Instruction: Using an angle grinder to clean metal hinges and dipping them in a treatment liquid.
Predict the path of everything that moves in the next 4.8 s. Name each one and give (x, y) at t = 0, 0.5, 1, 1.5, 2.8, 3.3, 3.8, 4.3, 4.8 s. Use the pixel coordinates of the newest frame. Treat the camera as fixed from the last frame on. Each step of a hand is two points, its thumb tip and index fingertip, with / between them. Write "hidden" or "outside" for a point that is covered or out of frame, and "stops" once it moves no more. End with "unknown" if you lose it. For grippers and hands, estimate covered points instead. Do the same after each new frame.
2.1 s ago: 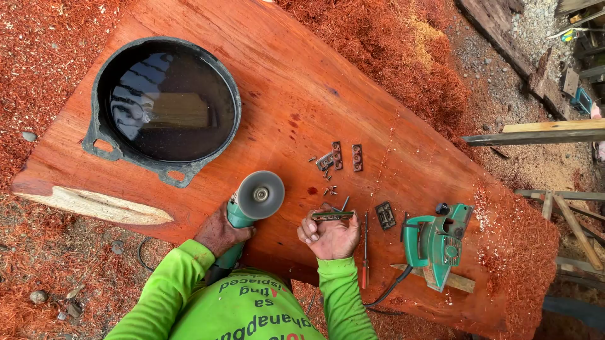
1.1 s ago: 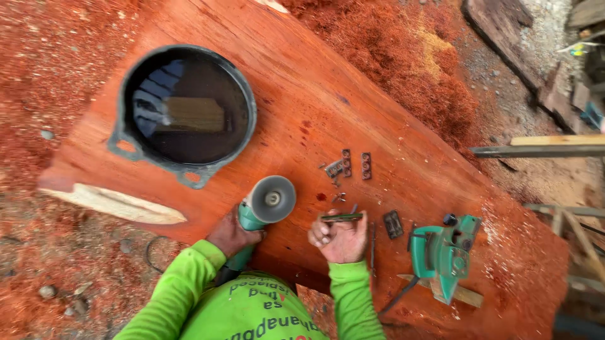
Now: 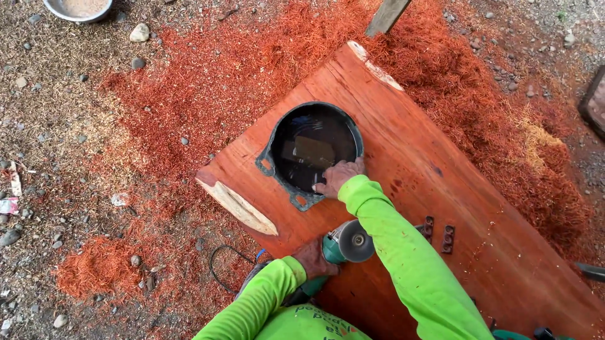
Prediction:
green angle grinder: (335, 250) (340, 250) (339, 249) (338, 249) (317, 242) (314, 246) (317, 246) stops
rectangular metal hinge plate: (319, 179) (348, 153) (381, 167) (370, 156) (597, 272) (474, 257) (354, 252) stops
left hand: (351, 271)/(339, 255) (340, 270)/(345, 243) (340, 269)/(345, 244) (340, 269)/(345, 245) (324, 259)/(324, 237) (335, 264)/(313, 243) (344, 263)/(324, 243) (335, 264)/(313, 247) (339, 263)/(317, 246)
right hand: (317, 186)/(329, 182) (368, 138)/(340, 156) (404, 154)/(366, 169) (399, 147)/(355, 157) outside/(584, 244) (499, 262)/(493, 250) (340, 263)/(368, 241) (339, 258)/(367, 239) (338, 258)/(364, 239)

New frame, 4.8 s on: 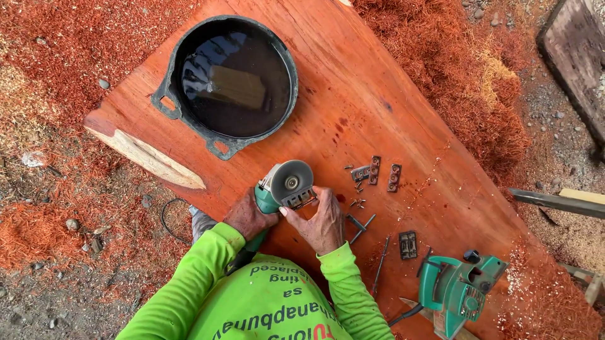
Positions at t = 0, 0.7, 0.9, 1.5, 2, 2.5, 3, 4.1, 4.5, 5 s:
rectangular metal hinge plate: (299, 198) (300, 198) (301, 198) (303, 197) (305, 195) (308, 193) (313, 192) (300, 199) (301, 198) (305, 196)
right hand: (281, 210)/(312, 187) (282, 211)/(313, 188) (283, 210)/(313, 188) (285, 209)/(315, 188) (287, 207)/(317, 187) (292, 203)/(321, 185) (298, 201)/(325, 185) (283, 212)/(313, 189) (284, 211)/(314, 190) (287, 208)/(316, 187)

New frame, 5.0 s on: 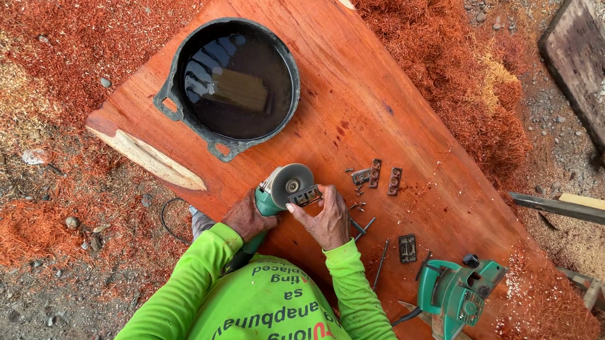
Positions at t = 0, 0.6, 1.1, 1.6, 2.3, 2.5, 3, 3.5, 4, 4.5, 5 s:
rectangular metal hinge plate: (304, 196) (308, 194) (312, 192) (315, 191) (364, 208) (374, 217) (368, 218) (357, 216) (357, 218) (344, 212) (301, 205)
right hand: (287, 208)/(316, 187) (292, 205)/(322, 186) (295, 201)/(323, 185) (298, 200)/(327, 185) (390, 216)/(353, 200) (403, 220)/(355, 209) (395, 218)/(349, 211) (386, 217)/(341, 208) (385, 217)/(340, 210) (364, 225)/(336, 199) (282, 219)/(315, 193)

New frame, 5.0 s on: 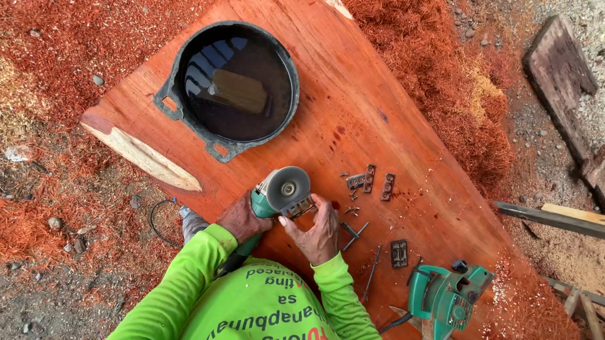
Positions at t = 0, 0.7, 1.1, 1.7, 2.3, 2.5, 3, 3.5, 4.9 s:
rectangular metal hinge plate: (298, 208) (296, 206) (297, 205) (302, 201) (306, 199) (306, 199) (310, 196) (314, 195) (296, 203)
right hand: (279, 221)/(312, 195) (278, 217)/(310, 195) (279, 216)/(310, 194) (283, 212)/(314, 192) (289, 209)/(318, 191) (289, 209)/(319, 192) (294, 205)/(323, 190) (298, 203)/(326, 190) (278, 217)/(308, 191)

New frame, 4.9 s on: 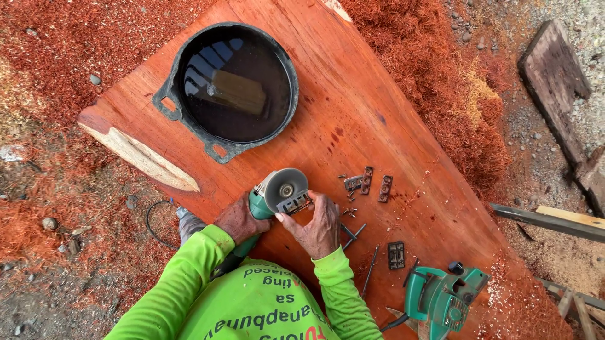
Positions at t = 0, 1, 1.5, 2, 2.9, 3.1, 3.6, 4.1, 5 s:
rectangular metal hinge plate: (295, 203) (299, 200) (303, 198) (308, 194) (359, 213) stops
right hand: (276, 216)/(307, 191) (280, 212)/(311, 191) (285, 209)/(314, 191) (292, 205)/(319, 190) (383, 214)/(341, 207) (383, 215)/(342, 206) (382, 215)/(351, 205) (380, 215)/(352, 207) (380, 213)/(348, 211)

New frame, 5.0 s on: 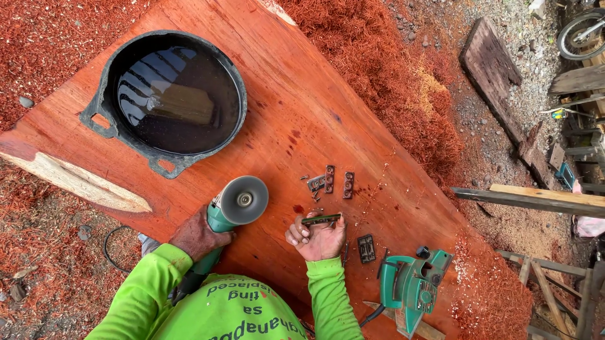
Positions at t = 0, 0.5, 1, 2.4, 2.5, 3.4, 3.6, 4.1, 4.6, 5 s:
green angle grinder: (222, 217) (223, 218) (235, 210) (247, 212) (247, 213) (250, 213) (252, 212) (247, 213) (243, 212) (238, 214)
rectangular metal hinge plate: (320, 219) (322, 216) (260, 137) (286, 105) (285, 106) (193, 79) (191, 78) (299, 112) (304, 196) (276, 211)
left hand: (239, 234)/(221, 215) (240, 234)/(223, 212) (241, 225)/(227, 208) (248, 233)/(241, 205) (248, 233)/(242, 207) (250, 234)/(241, 206) (251, 234)/(244, 208) (249, 233)/(245, 209) (251, 231)/(239, 219) (254, 231)/(240, 210)
right hand: (344, 214)/(312, 216) (345, 209)/(313, 212) (263, 145)/(250, 131) (310, 90)/(268, 106) (308, 93)/(269, 107) (198, 61)/(186, 82) (195, 57)/(181, 78) (325, 109)/(278, 105) (295, 218)/(310, 180) (258, 227)/(288, 197)

